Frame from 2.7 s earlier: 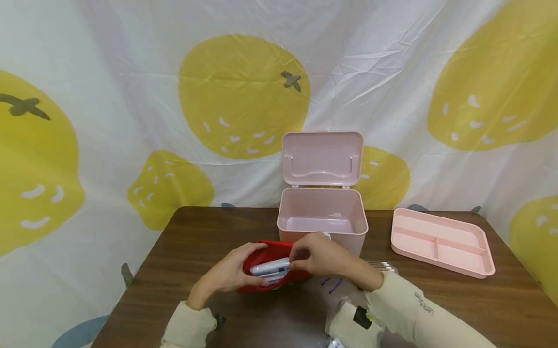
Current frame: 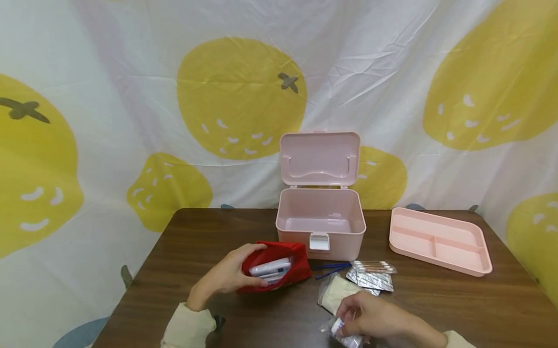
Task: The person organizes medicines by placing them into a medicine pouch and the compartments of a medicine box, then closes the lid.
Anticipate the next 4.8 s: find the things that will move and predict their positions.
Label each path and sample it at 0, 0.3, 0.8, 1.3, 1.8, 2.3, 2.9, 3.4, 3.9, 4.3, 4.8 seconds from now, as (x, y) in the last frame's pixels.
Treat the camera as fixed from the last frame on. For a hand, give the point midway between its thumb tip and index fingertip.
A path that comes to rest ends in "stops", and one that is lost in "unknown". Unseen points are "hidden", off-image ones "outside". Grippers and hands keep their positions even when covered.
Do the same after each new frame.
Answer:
wrapped white bandage roll: (345, 334) (349, 338) (355, 343) (356, 341) (357, 339) (348, 296) (300, 254) (277, 257) (269, 267) stops
right hand: (339, 322) (358, 342) (361, 337) unknown

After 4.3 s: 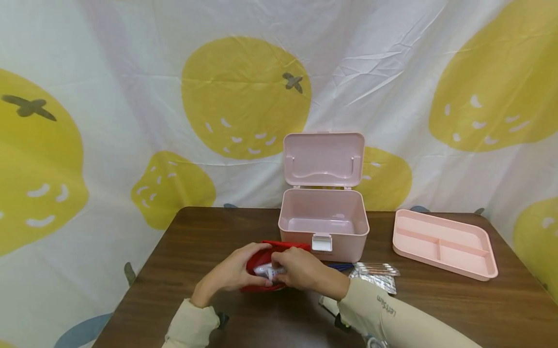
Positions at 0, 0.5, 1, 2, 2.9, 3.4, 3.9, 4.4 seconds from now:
wrapped white bandage roll: (269, 272) (270, 271) (275, 263) (280, 259) (281, 259) (284, 259) (282, 258) (287, 255)
left hand: (275, 259) (274, 254) (266, 251) (250, 247) (247, 254) (255, 262) stops
right hand: (278, 268) (275, 265) (259, 285) (241, 263) (241, 265) (253, 272) (260, 270) (271, 264)

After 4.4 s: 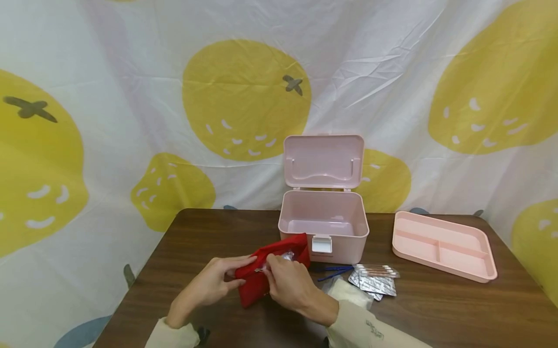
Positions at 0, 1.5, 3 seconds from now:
red first aid pouch: (272, 269) (269, 278) (316, 204)
left hand: (256, 265) (247, 266) (283, 191)
right hand: (271, 266) (317, 254) (358, 200)

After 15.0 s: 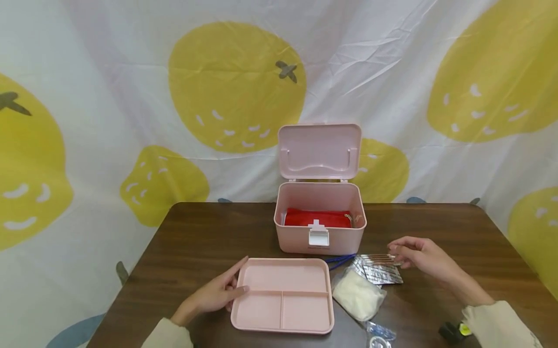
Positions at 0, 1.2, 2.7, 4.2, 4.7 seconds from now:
pack of cotton swabs: (382, 259) (386, 263) (322, 277) (285, 278) (283, 282)
right hand: (386, 244) (396, 250) (334, 263) (299, 264) (297, 266)

